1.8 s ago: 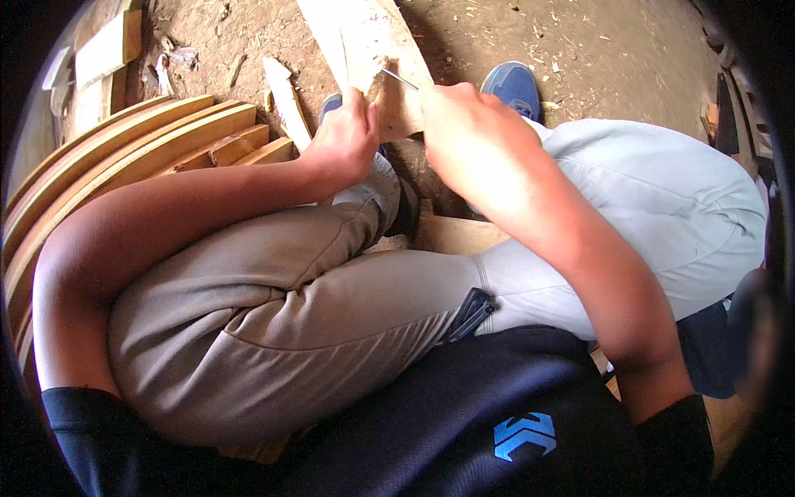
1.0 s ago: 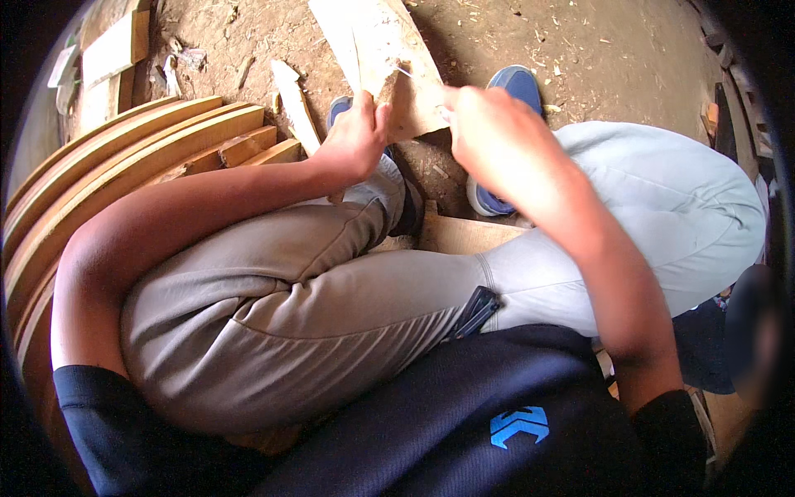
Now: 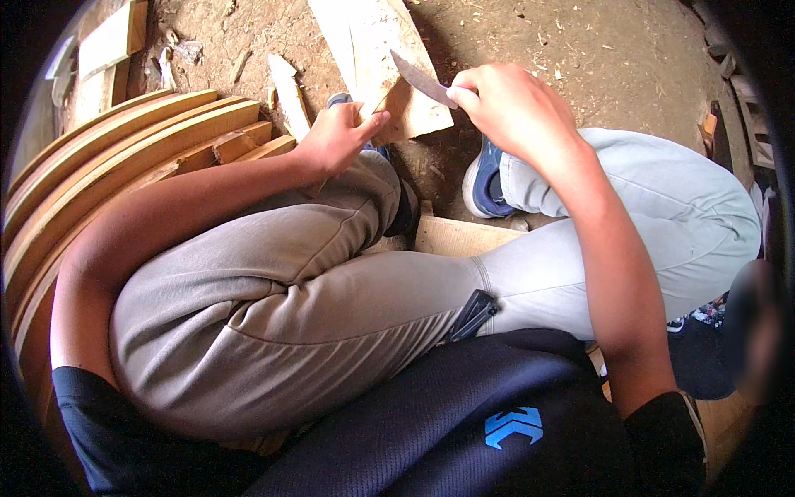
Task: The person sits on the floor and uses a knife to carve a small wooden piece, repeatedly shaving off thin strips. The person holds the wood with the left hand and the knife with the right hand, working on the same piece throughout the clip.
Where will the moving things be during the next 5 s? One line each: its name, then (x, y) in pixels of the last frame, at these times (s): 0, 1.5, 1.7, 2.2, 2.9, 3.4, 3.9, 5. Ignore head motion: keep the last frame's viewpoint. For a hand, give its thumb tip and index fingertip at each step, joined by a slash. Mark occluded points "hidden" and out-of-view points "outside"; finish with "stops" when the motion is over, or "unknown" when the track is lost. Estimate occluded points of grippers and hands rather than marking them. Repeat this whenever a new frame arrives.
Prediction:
curved knife with wooden handle: (446, 97) (448, 57) (468, 82) (458, 99) (450, 95) (441, 91) (435, 92) (465, 89)
small carved wooden stick: (364, 119) (370, 113) (374, 109) (377, 113) (382, 113) (379, 113) (379, 113) (381, 122)
left hand: (386, 114)/(360, 137) (382, 114)/(363, 129) (383, 109)/(365, 125) (389, 110)/(371, 124) (390, 110)/(372, 125) (386, 112)/(369, 124) (385, 112)/(368, 122) (398, 124)/(369, 142)
right hand: (466, 93)/(472, 102) (467, 56)/(472, 60) (491, 88)/(491, 87) (484, 117)/(474, 101) (489, 114)/(475, 103) (476, 123)/(474, 127) (458, 127)/(460, 106) (487, 89)/(491, 91)

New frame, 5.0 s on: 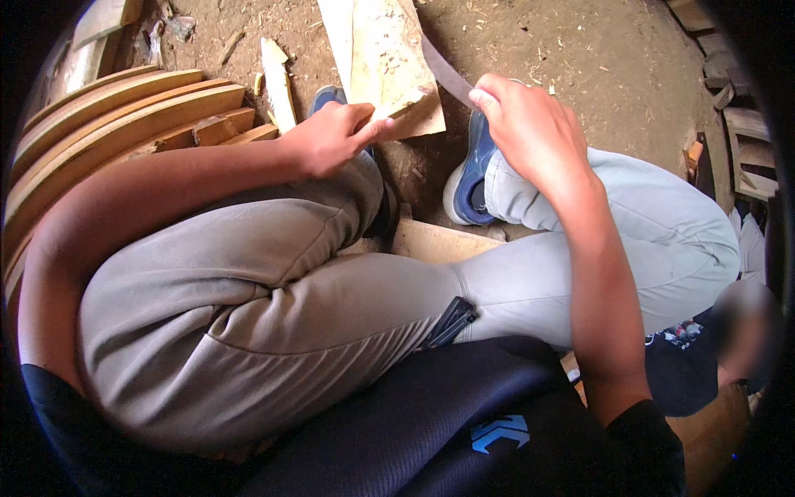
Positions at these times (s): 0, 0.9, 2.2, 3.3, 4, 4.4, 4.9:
curved knife with wooden handle: (467, 94) (459, 120) (461, 109) (447, 102) (440, 93) (511, 73) (521, 3)
small carved wooden stick: (374, 118) (370, 121) (369, 121) (379, 108) (378, 104) (390, 121) (401, 95)
left hand: (392, 122)/(358, 137) (385, 124)/(356, 135) (382, 123)/(355, 135) (390, 101)/(372, 121) (390, 97)/(373, 116) (404, 116)/(384, 134) (407, 103)/(381, 112)
right hand: (490, 97)/(492, 100) (478, 117)/(479, 119) (481, 112)/(486, 117) (473, 130)/(477, 128) (453, 126)/(460, 116) (526, 97)/(522, 88) (528, 21)/(529, 7)

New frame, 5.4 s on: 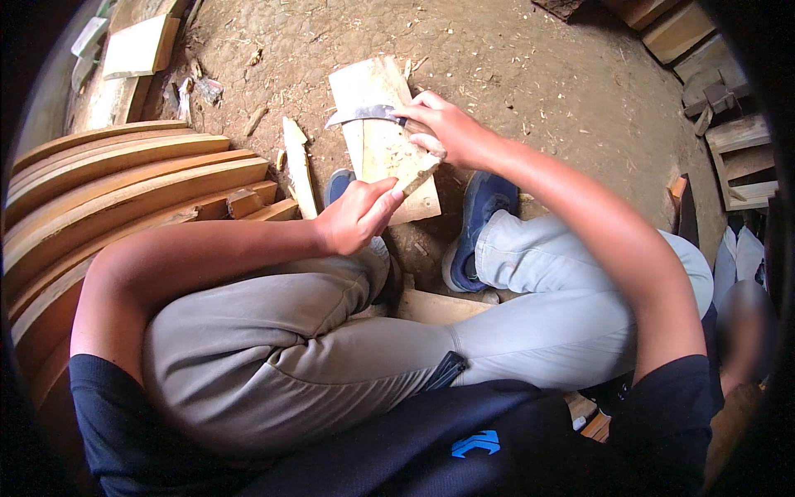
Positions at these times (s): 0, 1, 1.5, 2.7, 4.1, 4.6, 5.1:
small carved wooden stick: (401, 185) (465, 190) (466, 195) (449, 238) (412, 211) (413, 202) (371, 216)
left hand: (401, 192)/(388, 212) (473, 194)/(453, 222) (465, 189)/(442, 224) (460, 262)/(442, 259) (425, 228)/(404, 219) (431, 214)/(404, 209) (394, 216)/(378, 222)
right hand: (420, 136)/(399, 111) (514, 186)/(513, 170) (514, 192)/(513, 175) (486, 209)/(505, 243) (524, 211)/(514, 191) (472, 130)/(474, 96) (383, 121)/(403, 79)

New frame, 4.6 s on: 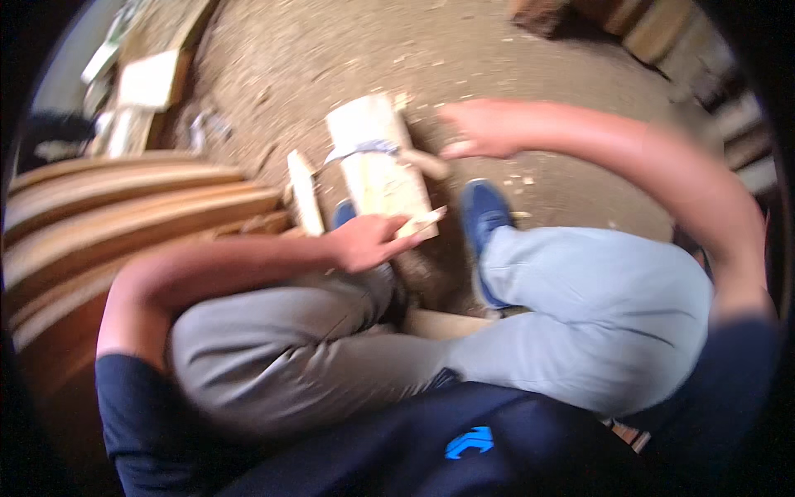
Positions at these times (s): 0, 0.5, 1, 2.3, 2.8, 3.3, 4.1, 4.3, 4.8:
curved knife with wooden handle: (390, 149) (390, 149) (390, 149) (415, 102) (404, 136) (413, 146) (409, 150) (408, 154) (401, 149)
small carved wooden stick: (404, 230) (367, 247) (364, 232) (367, 211) (368, 210) (368, 210) (377, 207) (382, 208) (383, 210)
left hand: (420, 239)/(397, 237) (388, 245)/(376, 252) (388, 221)/(376, 231) (392, 179)/(388, 193) (377, 172)/(382, 189) (380, 168)/(385, 183) (384, 167)/(382, 185) (387, 169)/(381, 186) (383, 172)/(374, 184)
right hand: (449, 158)/(449, 125) (372, 159)/(387, 117) (379, 136)/(386, 95) (418, 112)/(436, 96) (411, 134)/(439, 148) (423, 143)/(454, 154) (419, 148)/(450, 162) (419, 151)/(448, 163) (414, 154)/(441, 159)

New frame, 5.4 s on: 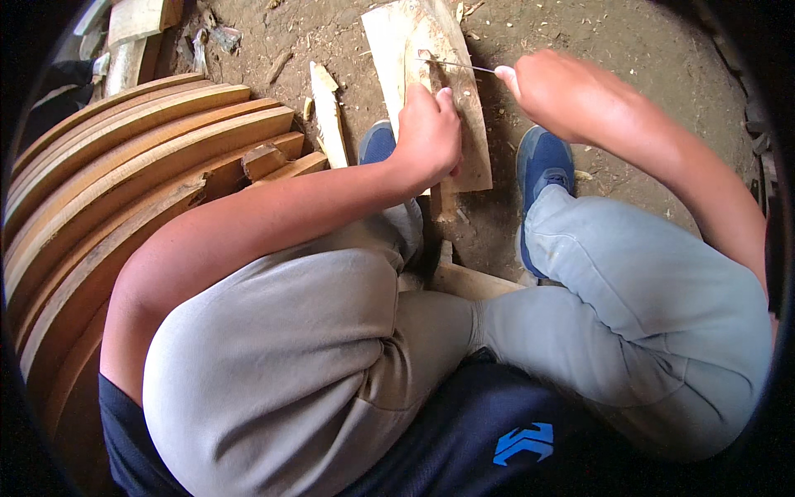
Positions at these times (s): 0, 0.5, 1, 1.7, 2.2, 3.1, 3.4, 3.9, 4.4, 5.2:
curved knife with wooden handle: (489, 71) (481, 69) (487, 62) (477, 54) (475, 71) (472, 67) (462, 62) (480, 49) (494, 57) (487, 71)
small carved wooden stick: (436, 134) (431, 136) (441, 130) (428, 139) (414, 133) (411, 137) (409, 135) (413, 133) (409, 135) (417, 146)
left hand: (447, 88)/(435, 110) (442, 91)/(429, 105) (444, 84)/(427, 98) (439, 91)/(429, 108) (433, 92)/(423, 108) (432, 106)/(413, 106) (430, 106)/(410, 107) (434, 102)/(413, 110) (419, 103)/(412, 109) (433, 104)/(430, 131)
right hand: (499, 74)/(538, 95) (499, 74)/(537, 95) (512, 82)/(526, 90) (496, 61)/(526, 69) (482, 70)/(515, 84) (485, 65)/(509, 68) (461, 62)/(487, 73) (486, 47)/(511, 58) (514, 68)/(508, 61) (490, 70)/(524, 101)

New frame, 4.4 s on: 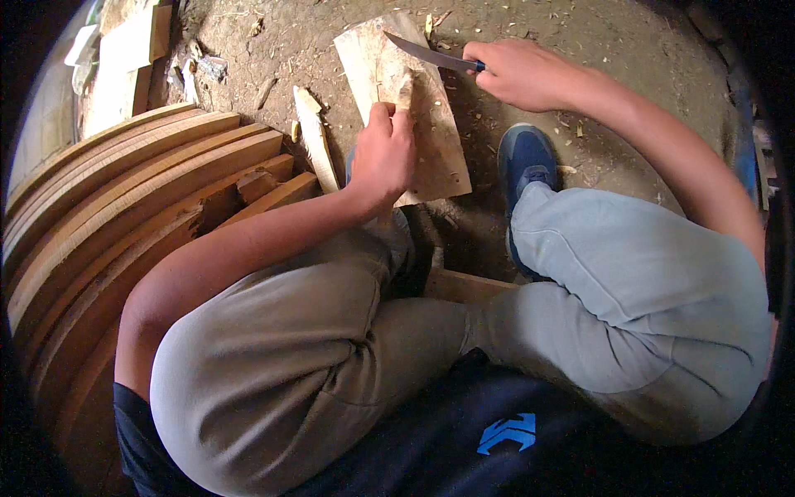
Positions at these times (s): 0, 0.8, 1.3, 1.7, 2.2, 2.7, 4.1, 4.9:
curved knife with wooden handle: (467, 65) (461, 79) (456, 91) (465, 88) (456, 86) (457, 79) (452, 73) (447, 67)
left hand: (400, 116)/(395, 121) (412, 116)/(413, 141) (413, 115)/(413, 142) (414, 114)/(413, 134) (415, 112)/(409, 131) (414, 111)/(413, 136) (421, 126)/(409, 142) (425, 131)/(407, 137)
right hand: (486, 73)/(482, 66) (463, 78)/(500, 104) (464, 88)/(506, 112) (474, 86)/(519, 102) (462, 86)/(511, 104) (463, 88)/(499, 95) (464, 67)/(475, 60) (455, 64)/(471, 54)

